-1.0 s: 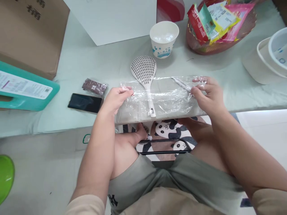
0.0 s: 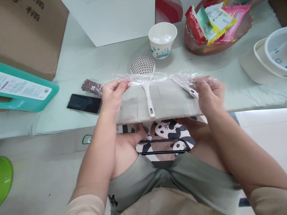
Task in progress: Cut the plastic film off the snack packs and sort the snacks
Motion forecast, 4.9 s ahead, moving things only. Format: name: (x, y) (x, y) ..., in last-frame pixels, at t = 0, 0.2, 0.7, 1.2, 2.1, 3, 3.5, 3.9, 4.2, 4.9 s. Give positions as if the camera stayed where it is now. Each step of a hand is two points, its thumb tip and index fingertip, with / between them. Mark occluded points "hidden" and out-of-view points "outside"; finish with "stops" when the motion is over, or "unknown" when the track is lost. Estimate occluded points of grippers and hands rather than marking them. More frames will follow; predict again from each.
clear plastic film sheet: (162, 79) (160, 89) (158, 91) (149, 104) (145, 89) (154, 84) (142, 91) (163, 108) (183, 126) (172, 107)
left hand: (129, 79)/(128, 84) (132, 89)/(130, 95) (135, 92)/(129, 85) (144, 106)/(133, 103) (121, 80)/(111, 77) (123, 80)/(121, 82) (119, 78)/(112, 73) (155, 104)/(156, 84) (152, 99)/(159, 93) (170, 123)/(171, 128)
right hand: (196, 82)/(191, 88) (186, 88)/(187, 92) (184, 90)/(185, 81) (157, 111)/(154, 95) (169, 103)/(171, 94) (182, 86)/(180, 87) (166, 108)/(159, 103) (171, 114)/(167, 117) (204, 141)/(196, 157) (176, 94)/(170, 93)

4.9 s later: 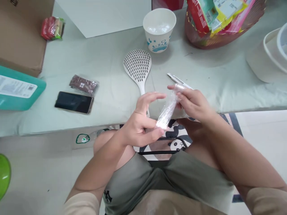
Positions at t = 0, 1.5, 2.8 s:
clear plastic film sheet: (168, 110) (164, 94) (154, 58)
left hand: (164, 129)/(165, 134) (165, 108)/(172, 96) (158, 64)/(153, 52)
right hand: (173, 94)/(166, 92) (163, 117)/(160, 116) (149, 57)/(148, 59)

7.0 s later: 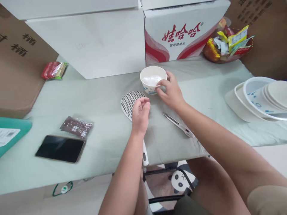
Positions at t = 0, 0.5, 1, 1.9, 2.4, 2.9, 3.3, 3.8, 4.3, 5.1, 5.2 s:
white paper cup with blue print: (153, 80) (217, 92) (236, 68) (249, 64) stops
film-wrapped brown cocoa snack pack: (77, 127) (77, 127) (77, 127) (77, 127) (77, 127) (70, 130) (95, 116) (116, 104) (174, 107) (175, 109) (177, 109)
left hand: (148, 102)/(148, 101) (193, 110)/(185, 94) (222, 79)/(221, 75) (230, 71)/(230, 70) (188, 96)/(184, 102) (94, 125)/(93, 118) (109, 122)/(112, 118) (123, 114)/(119, 99) (180, 118)/(184, 104) (184, 120)/(186, 107) (185, 120)/(187, 107)
right hand: (156, 91)/(155, 87) (207, 102)/(205, 98) (238, 89)/(231, 84) (270, 88)/(253, 83) (202, 95)/(195, 95) (107, 140)/(107, 137) (109, 142)/(112, 137) (165, 119)/(163, 116) (229, 101)/(229, 95) (254, 100)/(256, 96) (257, 99)/(258, 95)

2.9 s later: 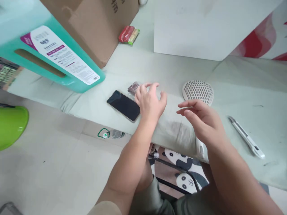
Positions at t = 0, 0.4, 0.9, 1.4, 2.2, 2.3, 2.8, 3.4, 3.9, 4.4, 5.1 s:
film-wrapped brown cocoa snack pack: (135, 89) (156, 86) (183, 82) (257, 110) (251, 114) (254, 115) (258, 116) (262, 117) (266, 120) (270, 120) (255, 109)
left hand: (160, 93)/(159, 87) (170, 97)/(172, 94) (190, 94)/(198, 77) (269, 125)/outside (267, 130)/(279, 116) (270, 131)/(282, 117) (272, 132)/outside (273, 132)/outside (278, 135)/outside (281, 136)/outside (262, 124)/outside
right hand: (183, 110)/(180, 108) (176, 114)/(175, 111) (263, 118)/(256, 113) outside outside outside outside outside outside outside outside

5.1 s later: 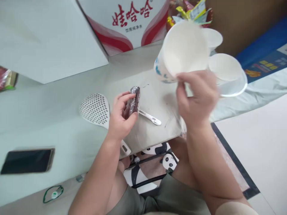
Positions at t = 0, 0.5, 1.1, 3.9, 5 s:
film-wrapped brown cocoa snack pack: (133, 102) (127, 101) (128, 97) (83, 102) (98, 103)
white paper cup with blue print: (183, 53) (148, 85) stops
stack of paper cups: (224, 68) (224, 68) (184, 72) (198, 90) (198, 90)
left hand: (136, 113)/(136, 97) (129, 113)/(129, 96) (134, 107)/(128, 92) (93, 113)/(84, 97) (102, 113)/(96, 95)
right hand: (185, 82)/(173, 78) (199, 84)/(195, 79) (189, 93)/(178, 92) (150, 71)/(150, 66) (160, 108)/(159, 103)

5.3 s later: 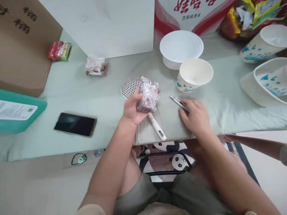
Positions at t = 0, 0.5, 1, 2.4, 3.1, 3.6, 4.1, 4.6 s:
film-wrapped brown cocoa snack pack: (148, 96) (155, 100) (152, 97) (145, 91) (160, 101) (152, 96) (149, 109) (159, 112)
white utility knife: (179, 103) (179, 101) (168, 102) (158, 124) (201, 118) (201, 118) (201, 118) hidden
left hand: (145, 95)/(149, 81) (158, 103)/(153, 88) (156, 98)/(147, 85) (136, 84)/(144, 89) (160, 95)/(164, 92) (145, 86)/(153, 88) (150, 98)/(151, 90) (161, 124)/(167, 102)
right hand: (181, 108)/(179, 102) (178, 104)/(175, 100) (166, 97)/(161, 102) (152, 118)/(153, 128) (169, 110)/(170, 99) (167, 114)/(166, 116) (165, 116)/(165, 110) (181, 99)/(179, 100)

